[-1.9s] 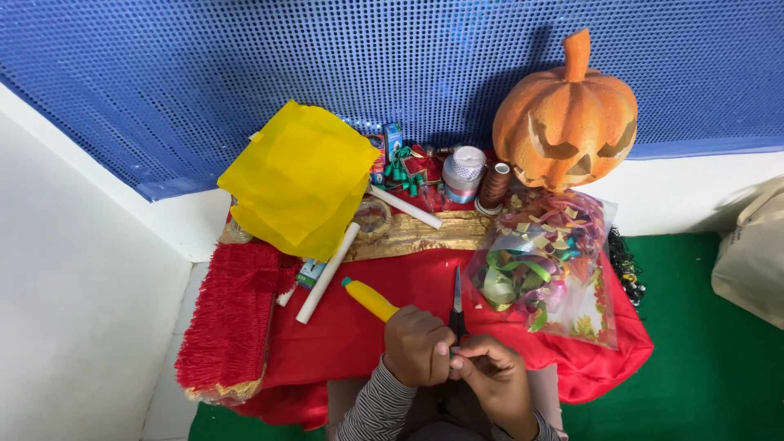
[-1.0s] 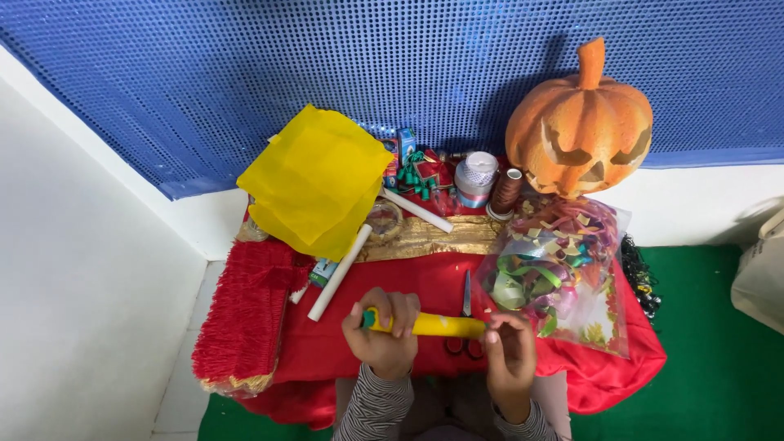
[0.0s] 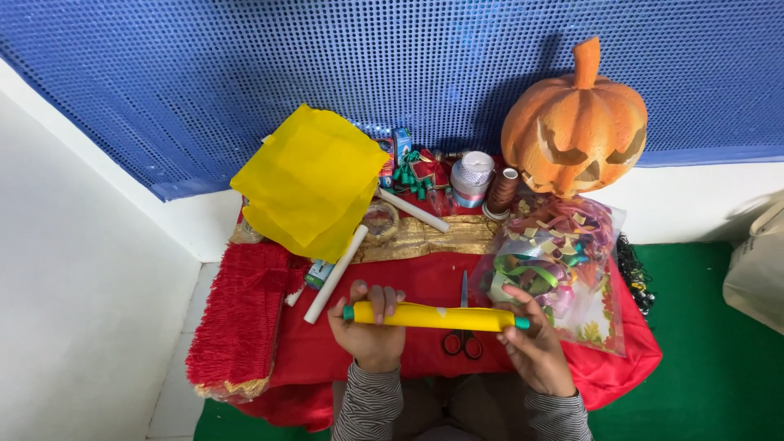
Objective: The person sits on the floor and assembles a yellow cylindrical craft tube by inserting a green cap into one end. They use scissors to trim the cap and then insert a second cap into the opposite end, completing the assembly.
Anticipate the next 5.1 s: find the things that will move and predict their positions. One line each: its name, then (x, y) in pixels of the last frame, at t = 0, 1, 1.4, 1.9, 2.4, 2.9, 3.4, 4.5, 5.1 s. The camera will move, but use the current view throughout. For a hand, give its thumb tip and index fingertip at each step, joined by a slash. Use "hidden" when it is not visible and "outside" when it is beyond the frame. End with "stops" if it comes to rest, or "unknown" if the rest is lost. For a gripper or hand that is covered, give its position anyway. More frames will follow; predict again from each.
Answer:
yellow tube with green end caps: (435, 317) (457, 260) (440, 264) (488, 323) (441, 303) (458, 317) (470, 326) (444, 309) (436, 307)
clear plastic bag of ribbons: (554, 267) (554, 267) (554, 267) (554, 267) (554, 267) (554, 267) (554, 267) (575, 272) (571, 269)
left hand: (343, 300)/(367, 296) (455, 281)/(461, 269) (454, 291)/(450, 279) (494, 352)/(480, 334) (465, 326)/(453, 313) (471, 341)/(460, 324) (477, 347)/(467, 328) (455, 333)/(444, 313) (448, 328)/(436, 312)
right hand: (506, 329)/(506, 290) (479, 242)/(510, 197) (527, 192)/(536, 176) (542, 195)/(552, 182) (566, 276)/(568, 267) (478, 339)/(473, 327) (477, 342)/(473, 334) (606, 221)/(605, 225) (587, 220)/(591, 220)

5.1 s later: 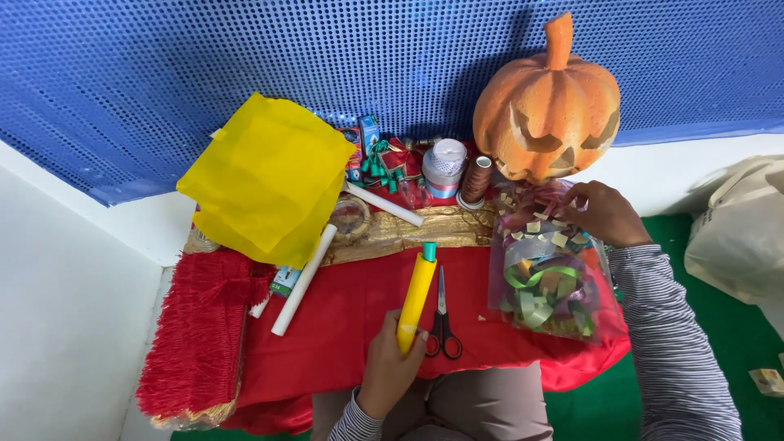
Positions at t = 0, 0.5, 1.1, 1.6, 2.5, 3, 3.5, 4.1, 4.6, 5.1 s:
yellow tube with green end caps: (412, 311) (392, 304) (385, 300) (384, 299) (384, 245) (385, 255) (388, 256) (381, 258) (384, 262) (391, 262)
left hand: (426, 332)/(412, 316) (406, 325)/(393, 312) (399, 320)/(387, 311) (397, 322)/(384, 312) (375, 232)/(401, 240) (374, 247)/(400, 251) (388, 249)/(395, 249) (394, 254)/(383, 246) (392, 259)/(383, 252) (391, 256)/(397, 244)
right hand: (562, 209)/(566, 208) (497, 302)/(497, 299) (480, 306)/(481, 310) (435, 262)/(441, 269) (455, 255)/(465, 260) (480, 257)/(477, 243) (417, 265)/(409, 260) (388, 298)/(402, 277) (401, 295)/(403, 274) (409, 292)/(409, 273)

